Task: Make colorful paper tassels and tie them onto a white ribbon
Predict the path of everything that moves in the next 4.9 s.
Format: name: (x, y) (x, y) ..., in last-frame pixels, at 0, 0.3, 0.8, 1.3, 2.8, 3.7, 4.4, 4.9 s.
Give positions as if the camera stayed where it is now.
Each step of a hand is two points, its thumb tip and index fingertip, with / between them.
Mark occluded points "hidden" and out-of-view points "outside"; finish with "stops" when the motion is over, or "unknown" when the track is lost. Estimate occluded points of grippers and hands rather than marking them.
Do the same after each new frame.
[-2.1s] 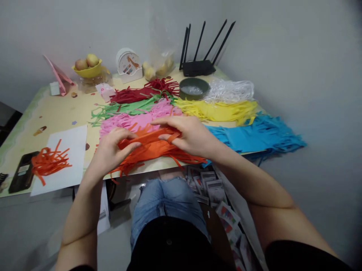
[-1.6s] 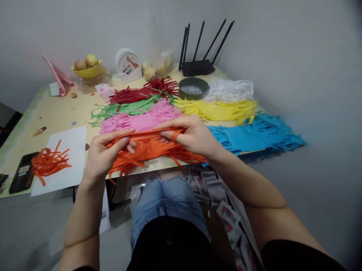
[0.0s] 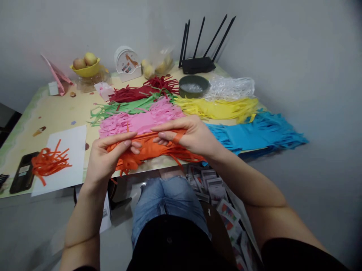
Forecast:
orange fringed paper tassel: (146, 136) (146, 144) (151, 148) (142, 138) (179, 131) (166, 129) (140, 137) (137, 145)
left hand: (134, 142)/(136, 136) (131, 146)/(132, 149) (145, 149)/(148, 148) (134, 138)/(143, 137) (161, 120)/(159, 128) (151, 120)/(149, 125) (140, 133)/(141, 133) (137, 139)/(139, 138)
right hand: (157, 138)/(150, 134) (160, 145)/(154, 145) (164, 150)/(154, 155) (163, 121)/(154, 118) (163, 122)/(161, 121) (185, 77)/(184, 78) (143, 132)/(142, 132) (138, 137)/(137, 135)

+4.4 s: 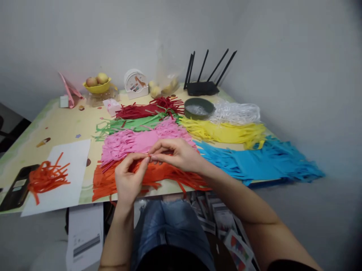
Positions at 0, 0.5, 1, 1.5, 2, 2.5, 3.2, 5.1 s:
orange fringed paper tassel: (148, 167) (144, 178) (145, 182) (146, 184) (140, 186) (21, 169) (46, 197) (46, 197)
left hand: (148, 159)/(148, 159) (144, 165)/(146, 164) (144, 167)/(143, 167) (145, 170)/(141, 168) (140, 170)/(138, 170) (20, 159)/(20, 153) (130, 162)/(138, 151) (203, 111)/(199, 110)
right hand: (151, 159)/(150, 158) (146, 165)/(144, 161) (145, 166)/(145, 163) (146, 168)/(144, 170) (143, 161)/(144, 166) (156, 170)/(151, 163) (273, 164)/(263, 161) (266, 158)/(258, 147)

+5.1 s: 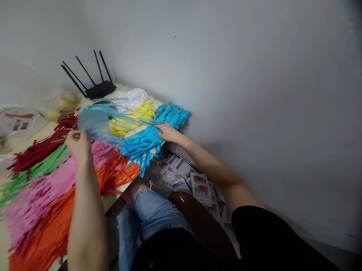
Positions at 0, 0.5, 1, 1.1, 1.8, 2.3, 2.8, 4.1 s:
blue fringed paper sheet: (97, 120) (20, 177) (10, 216) (10, 219) (5, 240) (44, 212) (33, 224) (31, 224)
left hand: (86, 132)/(82, 134) (9, 218)/(16, 207) outside outside outside (18, 234)/(21, 238) (17, 233)/(17, 242) outside
right hand: (159, 132)/(154, 126) (46, 200)/(14, 195) (20, 200)/(17, 198) (17, 200)/(11, 198) (40, 211)/(30, 213) outside (38, 218)/(53, 206) (44, 208)/(53, 203)

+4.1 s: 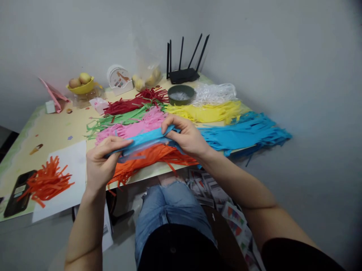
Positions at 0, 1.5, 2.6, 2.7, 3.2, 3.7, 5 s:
blue fringed paper sheet: (147, 139) (144, 138) (147, 143) (147, 141) (143, 143) (147, 144) (151, 151)
left hand: (122, 150)/(129, 140) (125, 144)/(129, 144) (142, 148)/(140, 154) (138, 147)/(139, 147) (129, 149)/(133, 152) (135, 150)/(137, 150) (145, 153)/(146, 155)
right hand: (161, 133)/(164, 133) (163, 134)/(157, 139) (157, 142)/(159, 142) (157, 140)/(158, 141) (161, 141)/(154, 144) (159, 142)/(159, 142) (165, 154)/(156, 157)

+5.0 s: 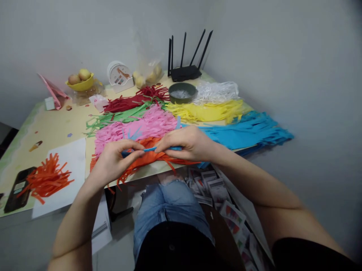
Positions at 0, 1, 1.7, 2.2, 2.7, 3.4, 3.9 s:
blue fringed paper sheet: (150, 150) (152, 127) (163, 139) (151, 138) (136, 145) (133, 156) (134, 159)
left hand: (144, 151)/(145, 153) (139, 135)/(142, 135) (146, 133)/(145, 140) (138, 135)/(138, 136) (136, 141)/(138, 142) (135, 151)/(139, 149) (134, 153)/(136, 152)
right hand: (164, 153)/(155, 156) (143, 136)/(141, 136) (178, 93)/(180, 90) (165, 94)/(164, 94) (140, 141)/(141, 140) (138, 149)/(138, 148) (138, 152)/(138, 151)

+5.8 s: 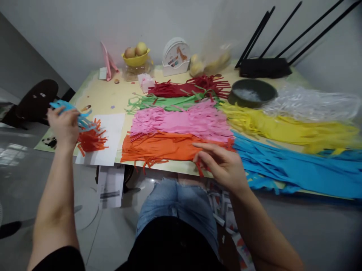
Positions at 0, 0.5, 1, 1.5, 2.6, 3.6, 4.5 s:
blue fringed paper sheet: hidden hidden (355, 157) outside outside hidden (191, 120)
right hand: (198, 154)/(191, 146) (360, 175)/(337, 169) (360, 181)/(344, 173) outside outside (349, 158)/(338, 142) (221, 115)/(208, 119)

